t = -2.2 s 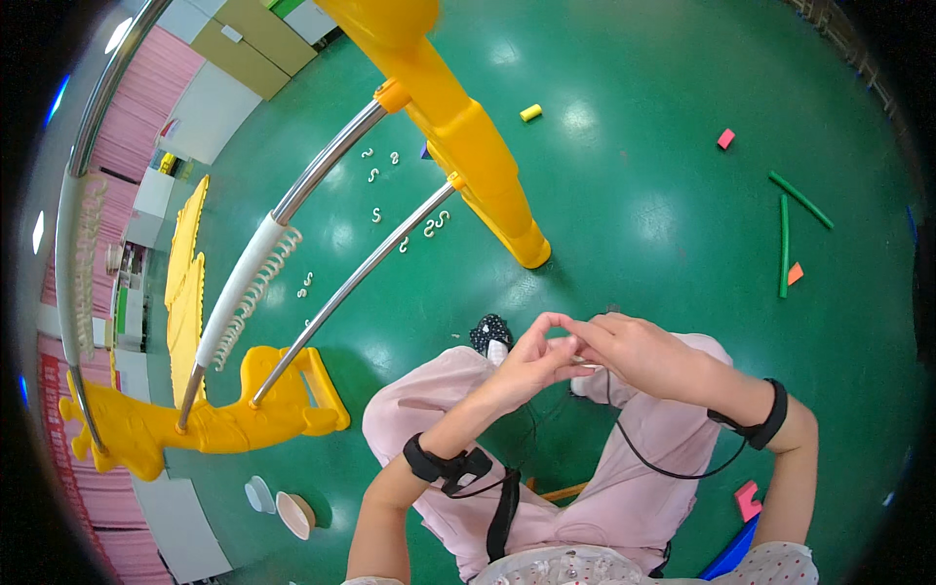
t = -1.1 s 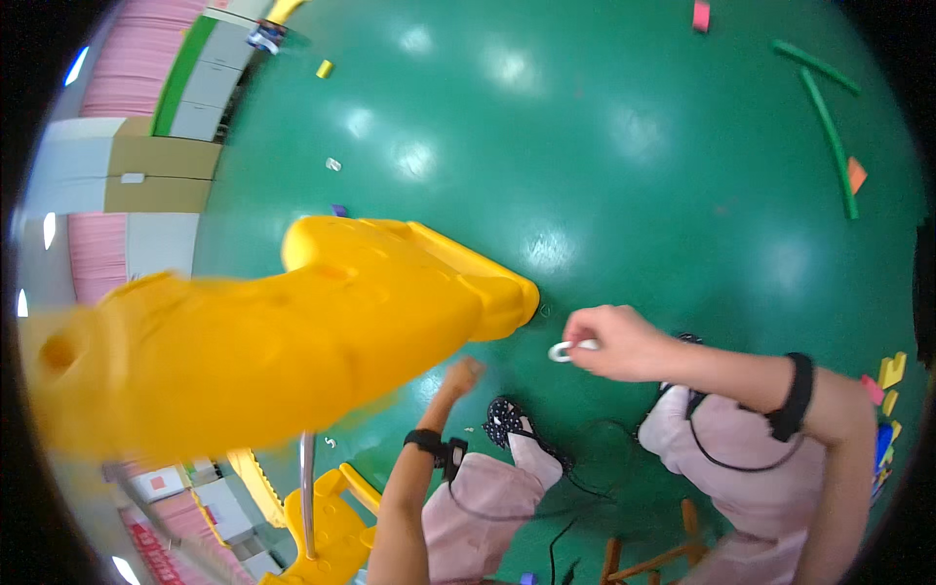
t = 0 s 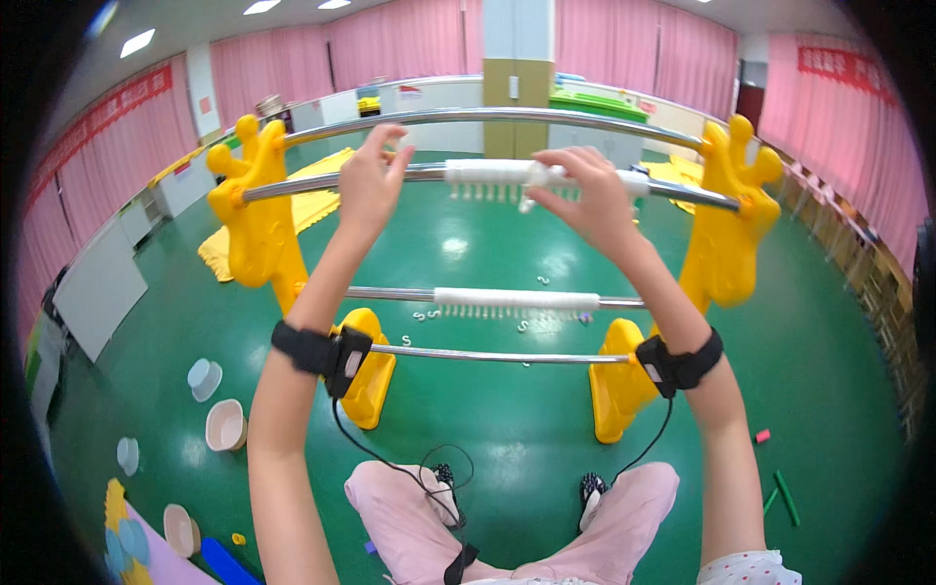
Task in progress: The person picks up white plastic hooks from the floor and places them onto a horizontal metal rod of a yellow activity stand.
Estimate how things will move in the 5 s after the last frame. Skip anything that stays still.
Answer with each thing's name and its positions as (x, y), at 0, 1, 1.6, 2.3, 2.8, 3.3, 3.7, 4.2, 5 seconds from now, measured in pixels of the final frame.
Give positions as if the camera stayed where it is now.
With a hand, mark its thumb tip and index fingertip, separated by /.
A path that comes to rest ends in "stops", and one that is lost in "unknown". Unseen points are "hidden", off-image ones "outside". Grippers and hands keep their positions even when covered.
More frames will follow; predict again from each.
white plastic hook: (535, 187) (442, 163) (442, 178) (446, 179) (449, 177) (456, 176) (445, 177) stops
left hand: (411, 149)/(403, 137) (419, 153)/(400, 173) (415, 157)/(403, 173) (413, 156)/(402, 167) (410, 156)/(403, 166) (419, 156)/(410, 160) (414, 157)/(402, 162) stops
right hand: (536, 190)/(545, 158) (439, 167)/(449, 163) (434, 161)/(456, 168) (446, 187)/(448, 166) (448, 199)/(462, 179) (451, 193)/(470, 168) (432, 188)/(451, 177) (437, 218)/(460, 175) (429, 187)/(453, 189)

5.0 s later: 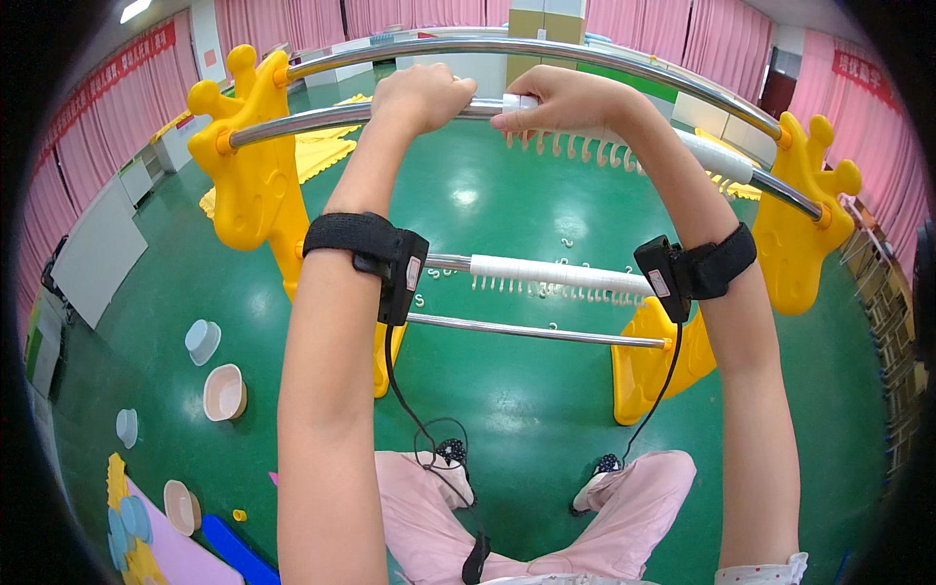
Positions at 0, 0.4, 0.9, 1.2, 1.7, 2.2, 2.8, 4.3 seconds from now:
white plastic hook: hidden hidden hidden hidden (611, 240) (652, 285) (704, 281) (480, 99)
white plastic hook: hidden hidden hidden hidden (581, 241) (581, 298) (551, 210) (355, 91)
left hand: (461, 89)/(443, 99) (463, 88)/(440, 102) (460, 89)/(437, 100) (462, 86)/(439, 100) (607, 265)/(593, 222) (623, 233)/(583, 233) (549, 133)/(554, 144) (461, 68)/(451, 76)
right hand: (487, 127)/(513, 133) (479, 132)/(515, 139) (476, 140)/(529, 135) (477, 134)/(514, 117) (627, 254)/(613, 221) (648, 275)/(651, 256) (696, 285)/(699, 272) (480, 100)/(482, 79)

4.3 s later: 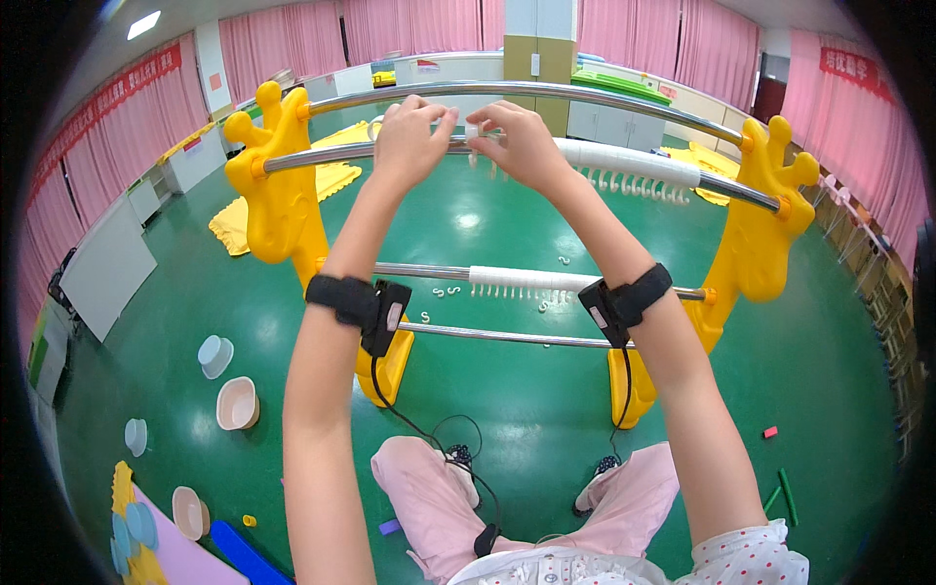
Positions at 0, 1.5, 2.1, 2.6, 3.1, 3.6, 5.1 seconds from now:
white plastic hook: (376, 129) (392, 113) (396, 113) (395, 113) (398, 116) hidden (643, 317)
left hand: (458, 111)/(451, 116) (451, 124)/(436, 138) (452, 123)/(437, 142) (449, 121)/(432, 140) (448, 120)/(432, 143) (404, 96)/(398, 112) (616, 296)/(611, 285)
right hand: (473, 137)/(475, 119) (468, 126)/(485, 138) (472, 170)/(482, 133) (471, 178)/(486, 135) (470, 182)/(482, 135) (477, 240)/(467, 188) (646, 300)/(656, 298)

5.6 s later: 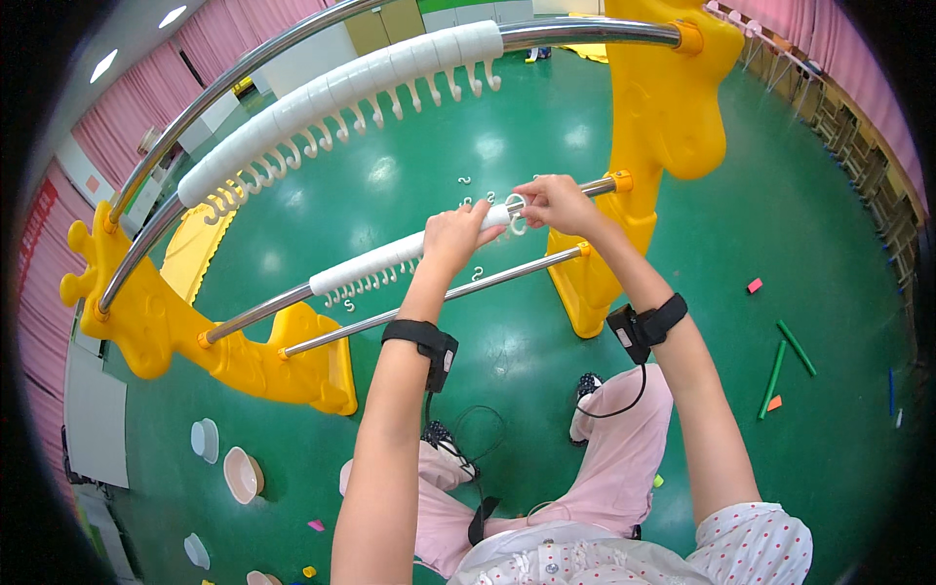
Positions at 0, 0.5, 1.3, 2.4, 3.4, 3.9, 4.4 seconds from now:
yellow giraffe stand with metal rods: (417, 246) (417, 246) (417, 246) (417, 246) (422, 243) (429, 196) (346, 332)
left hand: (502, 228)/(486, 208) (508, 231)/(487, 209) (501, 230)/(485, 206) (508, 234)/(490, 210) (315, 278)/(314, 276) (338, 233)/(330, 209) (390, 388)/(382, 383)
right hand: (524, 210)/(520, 201) (513, 197)/(510, 190) (507, 202)/(514, 205) (516, 225)/(515, 203) (564, 183)/(577, 185) (582, 159)/(581, 137) (533, 294)/(527, 286)

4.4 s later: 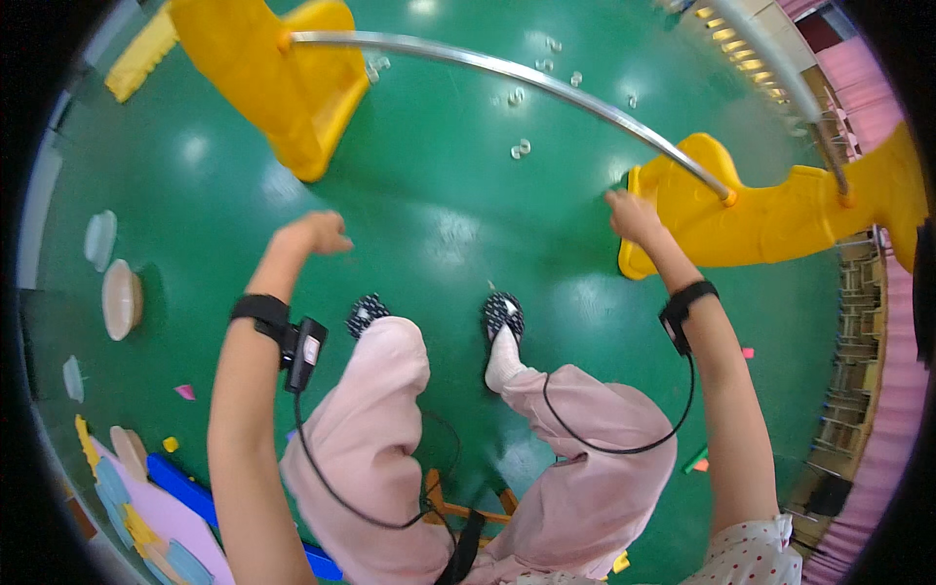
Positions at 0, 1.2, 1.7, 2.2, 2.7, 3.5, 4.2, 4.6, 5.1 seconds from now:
bunch of white plastic hooks: (376, 67) (376, 67) (377, 69) (431, 133) (490, 185) (592, 326) (714, 561) hidden hidden
left hand: (340, 233)/(328, 218) (412, 167)/(399, 153) (403, 151)/(390, 137) (405, 156)/(391, 143) (467, 158)/(484, 158) (605, 257)/(630, 263) (726, 361)/(729, 400) (888, 421)/(866, 312) unknown
right hand: (611, 208)/(608, 194) (512, 84)/(522, 82) (375, 56)/(380, 55) (430, 133)/(443, 123) (476, 168)/(482, 170) (663, 367)/(675, 348) (848, 400)/(857, 382) unknown

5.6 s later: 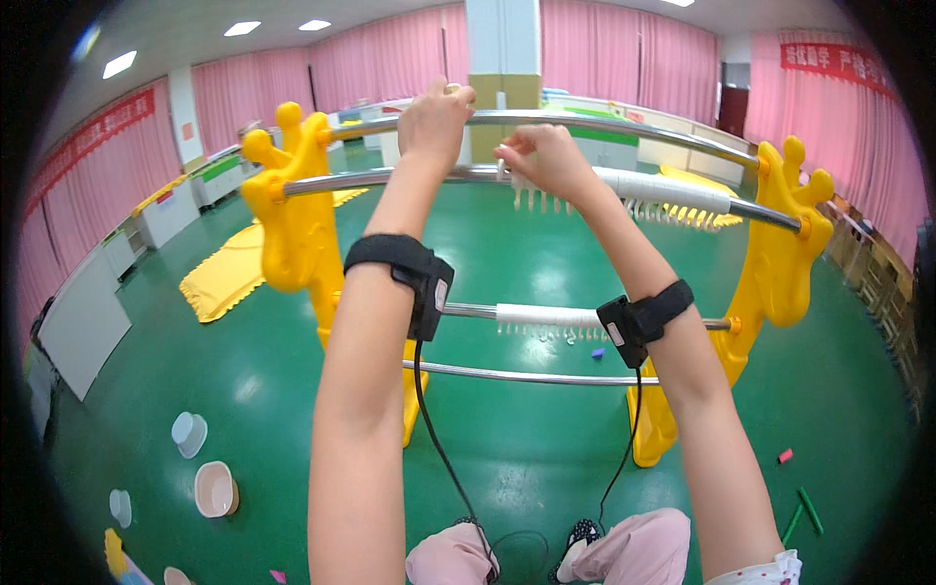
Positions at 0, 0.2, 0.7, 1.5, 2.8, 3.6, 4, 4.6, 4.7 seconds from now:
bunch of white plastic hooks: (449, 89) hidden hidden hidden (541, 475) (569, 467) (584, 479) (444, 368) (440, 330)
white plastic hook: (503, 171) (504, 150) (508, 158) (510, 171) (497, 170) stops
white plastic hook: hidden hidden hidden hidden (553, 465) (646, 459) (616, 465) (512, 333) (495, 295)
left hand: (468, 113)/(469, 102) (488, 113)/(490, 107) (477, 111)/(483, 105) (476, 112)/(484, 102) (542, 437)/(540, 432) (585, 455)/(568, 442) (613, 478)/(598, 459) (470, 355)/(453, 351) (467, 321)/(450, 315)
right hand: (498, 153)/(511, 150) (504, 145)/(523, 160) (491, 126)/(519, 173) (497, 205)/(519, 152) (560, 491)/(560, 452) (647, 472)/(651, 459) (616, 491)/(628, 448) (517, 338)/(524, 341) (500, 308)/(506, 312)

